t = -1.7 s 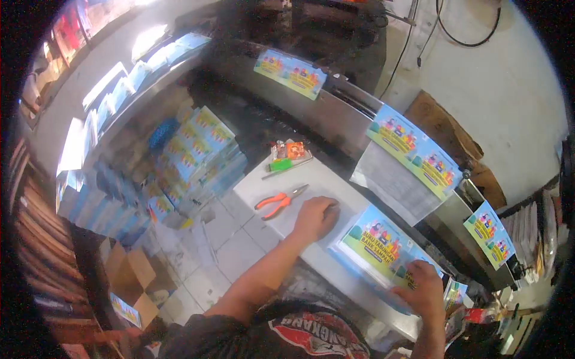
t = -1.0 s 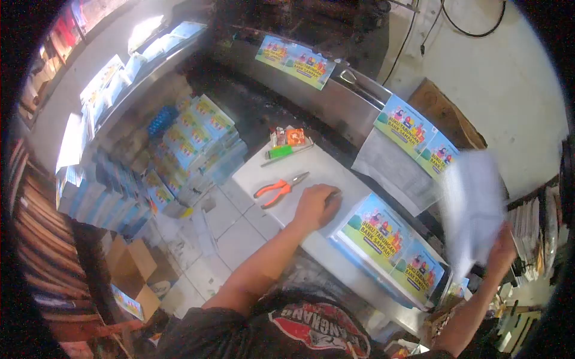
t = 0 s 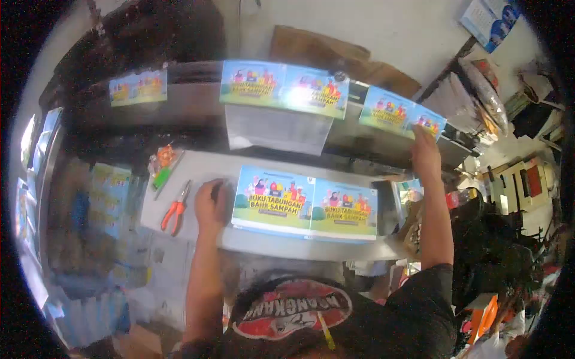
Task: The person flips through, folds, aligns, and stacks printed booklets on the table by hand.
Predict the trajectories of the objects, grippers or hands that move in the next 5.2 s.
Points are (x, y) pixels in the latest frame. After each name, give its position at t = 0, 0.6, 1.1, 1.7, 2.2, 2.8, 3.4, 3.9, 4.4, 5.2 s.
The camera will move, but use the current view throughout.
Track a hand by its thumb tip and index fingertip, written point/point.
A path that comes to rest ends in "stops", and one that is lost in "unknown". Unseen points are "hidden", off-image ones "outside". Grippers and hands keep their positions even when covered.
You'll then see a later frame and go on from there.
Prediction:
blue and yellow printed booklet: (402, 115) (268, 84) (268, 84) (268, 84) (268, 84) (268, 84) (268, 84) hidden hidden hidden
blue and yellow printed booklet: (307, 205) (299, 202) (338, 113) (163, 106) (163, 106) (163, 106) (163, 106) (163, 106) (163, 106) hidden
blue and yellow printed booklet: hidden hidden (305, 200) (305, 200) (294, 206) (397, 112) (125, 93) stops
blue and yellow printed booklet: hidden hidden hidden hidden hidden (304, 201) (297, 202) (306, 170) (393, 112) (274, 86)
blue and yellow printed booklet: hidden hidden hidden hidden hidden hidden hidden hidden (302, 201) (281, 208)
right hand: (415, 145)/(412, 128) (320, 245)/(324, 214) (423, 119)/(420, 103) (369, 184)/(368, 167) (343, 209)/(341, 195) (421, 142)/(415, 130) (321, 244)/(317, 200) (367, 176)/(363, 165) (412, 142)/(405, 129) (311, 248)/(310, 212)

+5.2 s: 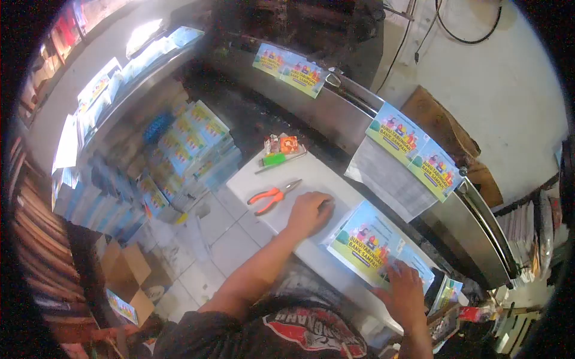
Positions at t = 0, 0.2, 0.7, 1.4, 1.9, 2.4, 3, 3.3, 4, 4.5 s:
blue and yellow printed booklet: (384, 253) (384, 254) (520, 190) (289, 68) stops
blue and yellow printed booklet: hidden hidden (388, 254) (384, 253) (384, 252) (482, 222) (415, 150) stops
blue and yellow printed booklet: hidden hidden hidden hidden hidden (387, 254) (389, 250) (388, 249) (388, 252) (421, 247)
right hand: (374, 294)/(390, 267) (379, 288)/(392, 266) (512, 233)/(517, 219) (378, 292)/(396, 263) (423, 264)/(425, 252) (475, 252)/(478, 238) (389, 291)/(405, 262) (388, 288)/(402, 259) (383, 288)/(401, 264) (454, 255)/(451, 241)

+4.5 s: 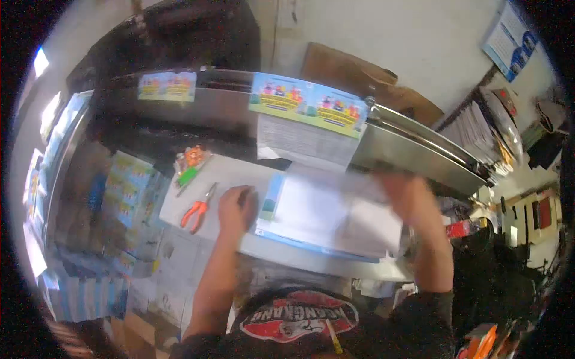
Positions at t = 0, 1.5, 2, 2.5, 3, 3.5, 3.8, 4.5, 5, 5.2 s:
blue and yellow printed booklet: (341, 199) (137, 101) (137, 101) (137, 101) (137, 101) (137, 101) (137, 101) (137, 101) hidden hidden
blue and yellow printed booklet: hidden (399, 127) (415, 142) (255, 113) stops
blue and yellow printed booklet: hidden (324, 216) (324, 216) (321, 215) (319, 215) (322, 215) (447, 91) (313, 105) stops
blue and yellow printed booklet: hidden hidden hidden hidden hidden hidden (326, 215) (300, 222) (301, 211) (414, 95)
right hand: (396, 189)/(386, 176) (443, 151)/(439, 134) (433, 181)/(426, 167) (336, 254)/(339, 217) (336, 257)/(339, 224) (351, 233)/(348, 220) (462, 139)/(460, 119) (346, 246)/(348, 213) (388, 199)/(381, 185) (460, 141)/(456, 122)

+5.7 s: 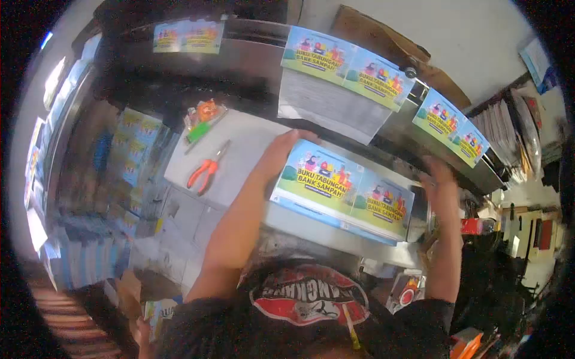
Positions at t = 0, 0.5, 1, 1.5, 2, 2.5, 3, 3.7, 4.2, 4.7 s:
blue and yellow printed booklet: (347, 189) (333, 191) (477, 93) (382, 73) stops
blue and yellow printed booklet: hidden hidden (345, 190) (345, 188) (354, 193) (457, 124) (347, 67) stops
blue and yellow printed booklet: hidden hidden hidden hidden hidden (356, 198) (356, 197) (456, 104) (384, 108) (384, 108)
left hand: (295, 131)/(314, 136) (293, 138)/(309, 144) stops
right hand: (423, 182)/(427, 161) (361, 225)/(367, 197) (492, 143)/(492, 124) (372, 219)/(379, 187) (382, 217)/(380, 198) (468, 151)/(466, 133) (366, 236)/(375, 208) (485, 151)/(481, 131) (423, 187)/(421, 168) (375, 218)/(375, 199)

